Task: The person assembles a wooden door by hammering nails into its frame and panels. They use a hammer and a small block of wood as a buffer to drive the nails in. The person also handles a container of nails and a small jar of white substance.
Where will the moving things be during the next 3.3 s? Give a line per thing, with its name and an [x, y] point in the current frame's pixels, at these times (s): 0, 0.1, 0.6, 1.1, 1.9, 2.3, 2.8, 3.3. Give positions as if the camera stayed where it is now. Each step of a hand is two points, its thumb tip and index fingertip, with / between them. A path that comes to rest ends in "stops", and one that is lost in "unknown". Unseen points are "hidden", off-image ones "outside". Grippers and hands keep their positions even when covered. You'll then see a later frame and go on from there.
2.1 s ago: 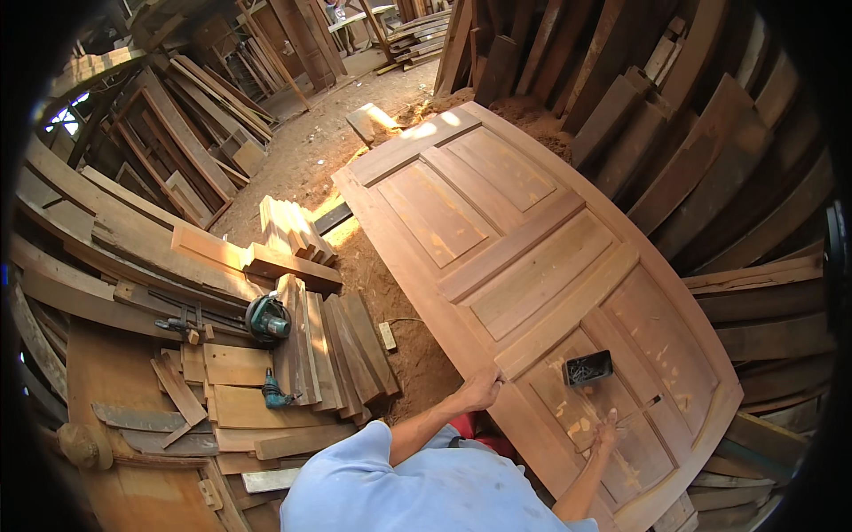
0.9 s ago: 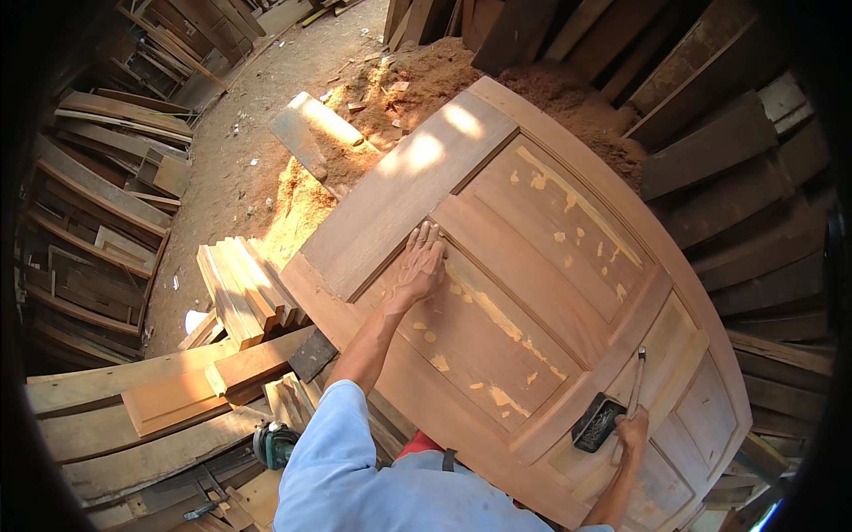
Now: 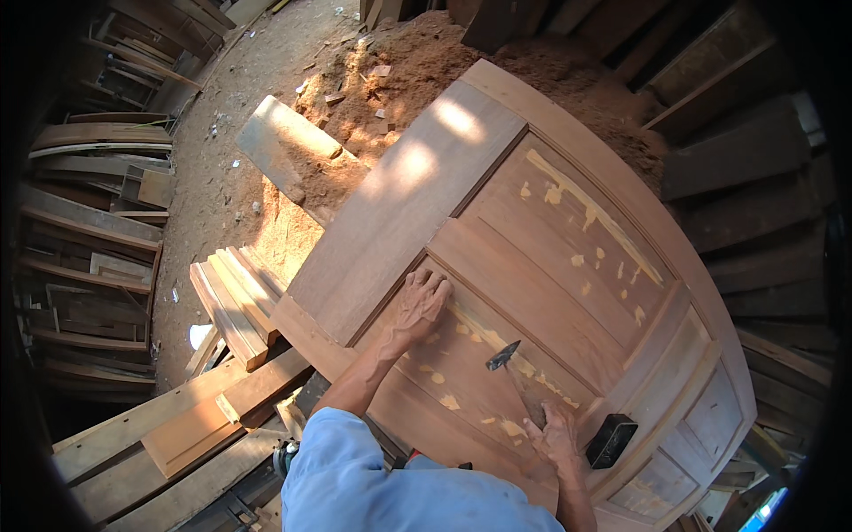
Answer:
small wooden-handled hammer: [520, 390] [503, 383] [477, 335] [483, 331] [487, 328] [474, 380] [489, 416] [486, 418]
small wood sliver: hidden [424, 255] [428, 205] stops
left hand: [439, 297]/[445, 288] [424, 277]/[429, 268] [432, 294]/[432, 289] [429, 294]/[430, 289] [427, 292]/[430, 287] [436, 291]/[440, 288] [482, 389]/[489, 388] [500, 400]/[500, 397]
right hand: [528, 423]/[541, 404] [512, 416]/[524, 395] [493, 367]/[494, 336] [497, 360]/[495, 324] [504, 351]/[505, 323] [481, 411]/[494, 390] [510, 449]/[520, 433] [526, 454]/[537, 446]

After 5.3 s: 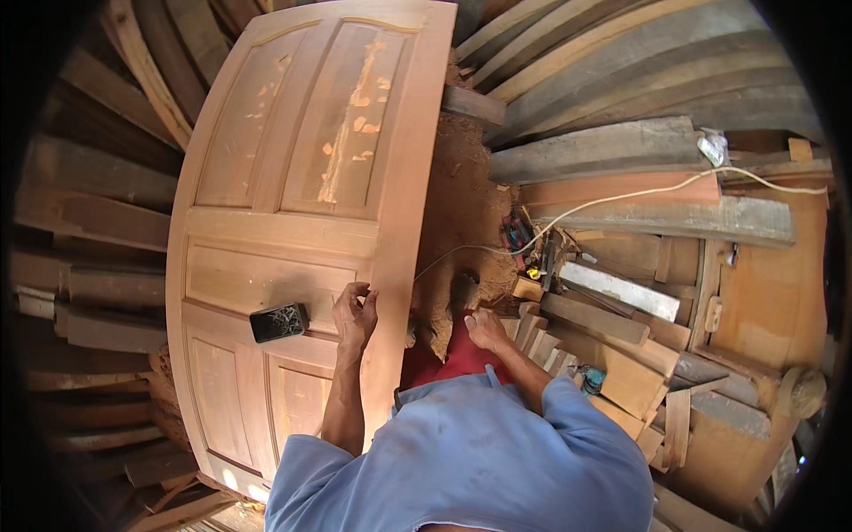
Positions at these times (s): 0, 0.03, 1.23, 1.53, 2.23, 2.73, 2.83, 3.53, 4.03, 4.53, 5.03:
pale rectangular wood block: [527, 289] [527, 289] [527, 289] [527, 293] [495, 287] [454, 324] [454, 322] [452, 319] [464, 333] [486, 329] [394, 371]
black-handled hatchet: [549, 259] [549, 259] [549, 259] [549, 259] [549, 259] [548, 271] [549, 270] [548, 269] [567, 284] [544, 306] [465, 285]
left hand: [370, 293]/[364, 287] [376, 288]/[371, 283] [391, 273]/[362, 240] [393, 269]/[364, 237] [494, 306]/[488, 267] [446, 319]/[458, 331] [445, 318]/[459, 328] [445, 315]/[458, 326] [453, 331]/[469, 338] [482, 333]/[490, 314] [394, 360]/[385, 334]
right hand: [464, 318]/[473, 324] [467, 320]/[475, 327] [524, 301]/[529, 290] [514, 296]/[515, 286] [498, 295]/[496, 300] [540, 298]/[549, 295] [538, 298]/[545, 295] [538, 299]/[548, 298] [568, 303]/[569, 308] [540, 291]/[538, 298] [453, 305]/[456, 298]

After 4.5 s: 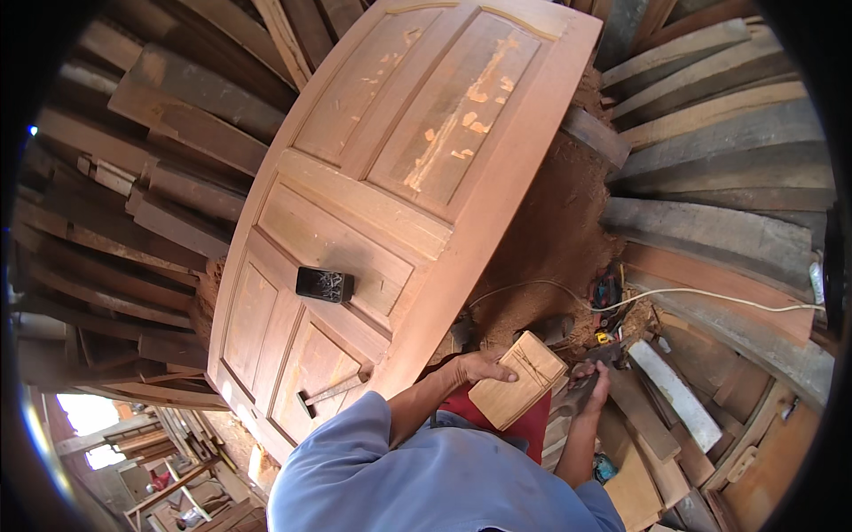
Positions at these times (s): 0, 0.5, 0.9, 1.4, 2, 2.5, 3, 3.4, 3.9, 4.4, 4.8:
pale rectangular wood block: [518, 380] [406, 378] [303, 395] [293, 419] [290, 420] [290, 420] [290, 420] [290, 420] [306, 414] [290, 419] [296, 419]
black-handled hatchet: [592, 379] [517, 327] [384, 334] [357, 397] [356, 394] [360, 390] [348, 393] [347, 399] [340, 475] [338, 475] [327, 478]
left hand: [512, 381]/[532, 365] [412, 369]/[418, 340] [326, 395]/[304, 388] [319, 425]/[306, 415] [303, 459]/[295, 465] [302, 461]/[299, 462] [306, 459]/[300, 461] [317, 449]/[288, 431] [326, 414]/[328, 405] [311, 432]/[311, 419] [314, 432]/[314, 419]
right hand: [596, 361]/[591, 368] [494, 342]/[502, 336] [359, 366]/[372, 351] [340, 421]/[348, 412] [345, 415]/[353, 402] [348, 413]/[355, 397] [339, 412]/[350, 396] [341, 417]/[353, 405] [326, 472]/[334, 466] [325, 470]/[333, 466] [316, 471]/[322, 469]

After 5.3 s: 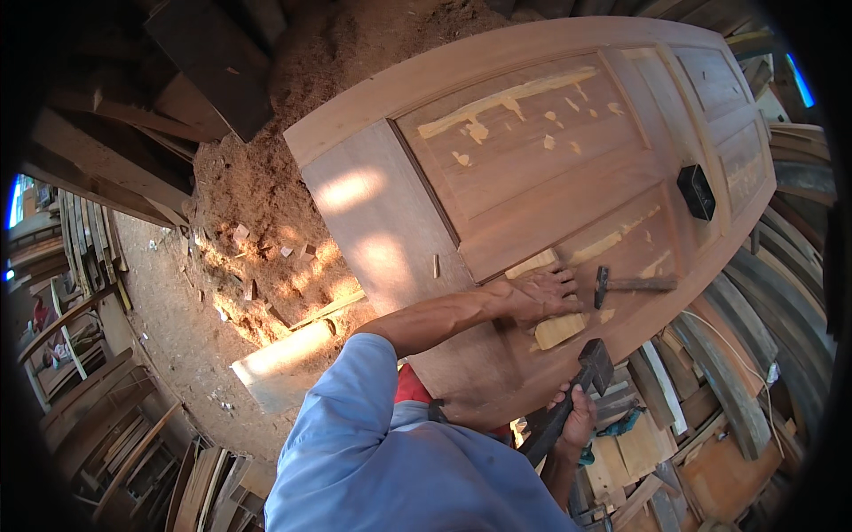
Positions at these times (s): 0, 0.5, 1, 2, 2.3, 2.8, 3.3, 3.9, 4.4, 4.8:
pale rectangular wood block: [546, 298] [547, 297] [546, 297] [536, 332] [536, 332] [536, 332] [538, 316] [647, 242] [646, 225] [653, 236]
black-handled hatchet: [572, 396] [574, 402] [559, 407] [574, 394] [577, 382] [564, 372] stops
small wood sliver: [435, 266] [435, 266] [435, 266] hidden hidden hidden hidden [431, 274] [332, 331] hidden
left hand: [530, 324]/[581, 309] [533, 323]/[582, 308] [531, 322]/[582, 309] [499, 288]/[476, 231] [459, 256]/[413, 214] [430, 250]/[443, 227] [433, 276]/[410, 246] [424, 273]/[417, 263] [349, 340]/[326, 326] [462, 294]/[461, 266]
right hand: [580, 385]/[572, 383] [588, 385]/[577, 383] [575, 380]/[569, 380] [597, 374]/[582, 377] [593, 361]/[586, 362] [572, 359]/[598, 344] [523, 347]/[567, 306] [638, 275]/[667, 231] [643, 253]/[661, 221] [630, 300]/[640, 284]

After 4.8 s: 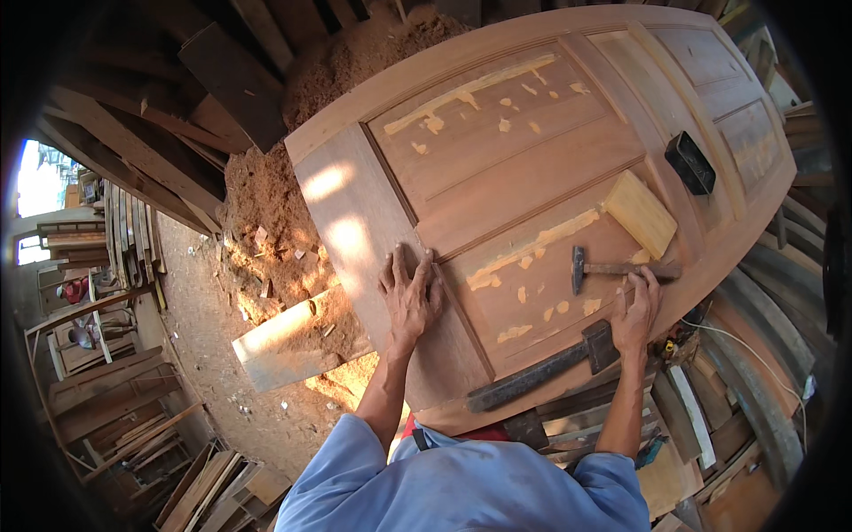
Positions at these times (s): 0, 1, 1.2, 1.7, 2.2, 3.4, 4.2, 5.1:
small wooden-handled hammer: [623, 269] [623, 269] [623, 269] [623, 269] [623, 269] [533, 260] [460, 255] [457, 254]
small metal nail: hidden [701, 210] [708, 212] [634, 267] [497, 336] [426, 242] [424, 239] [433, 245]
left hand: [435, 283]/[430, 252] [421, 284]/[413, 258] [431, 282]/[422, 257] [474, 293]/[462, 274] [493, 342]/[496, 336] [421, 243]/[415, 241] [425, 244]/[418, 241] [402, 261]/[381, 236]
right hand: [624, 292]/[634, 273] [703, 208]/[706, 206] [711, 211]/[716, 213] [631, 262]/[625, 272] [497, 336]/[501, 344] [540, 298]/[539, 284] [491, 291]/[468, 253] [494, 289]/[470, 253]

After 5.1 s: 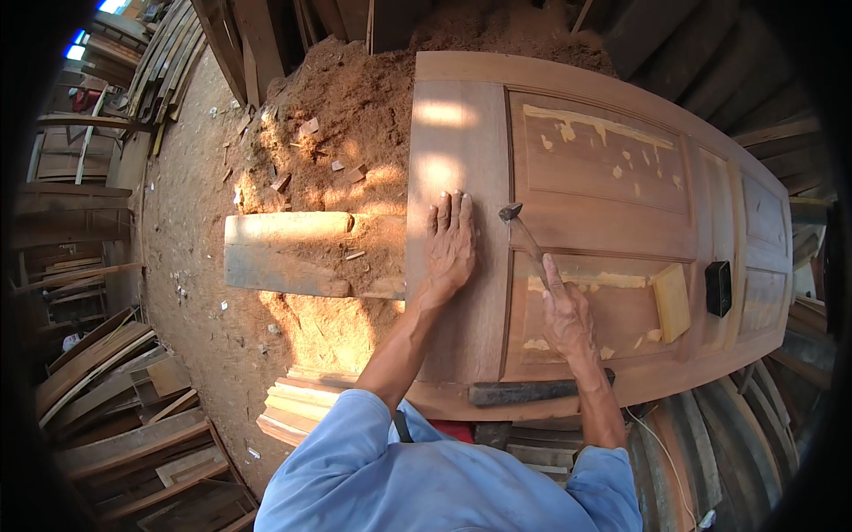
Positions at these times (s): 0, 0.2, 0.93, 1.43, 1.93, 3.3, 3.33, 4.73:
small wooden-handled hammer: [531, 249] [549, 272] [565, 263] [538, 253] [533, 257] [541, 301] stops
left hand: [469, 227]/[464, 193] [471, 227]/[465, 192] [470, 231]/[465, 193] [468, 233]/[464, 194] [469, 230]/[464, 194] [460, 234]/[481, 221] [459, 234]/[480, 220] [453, 236]/[470, 221]
right hand: [550, 297]/[551, 255] [546, 302]/[562, 267] [551, 296]/[565, 257] [548, 297]/[558, 258] [546, 296]/[557, 259] [718, 324]/[719, 321] [719, 321]/[720, 318] [719, 301]/[720, 305]

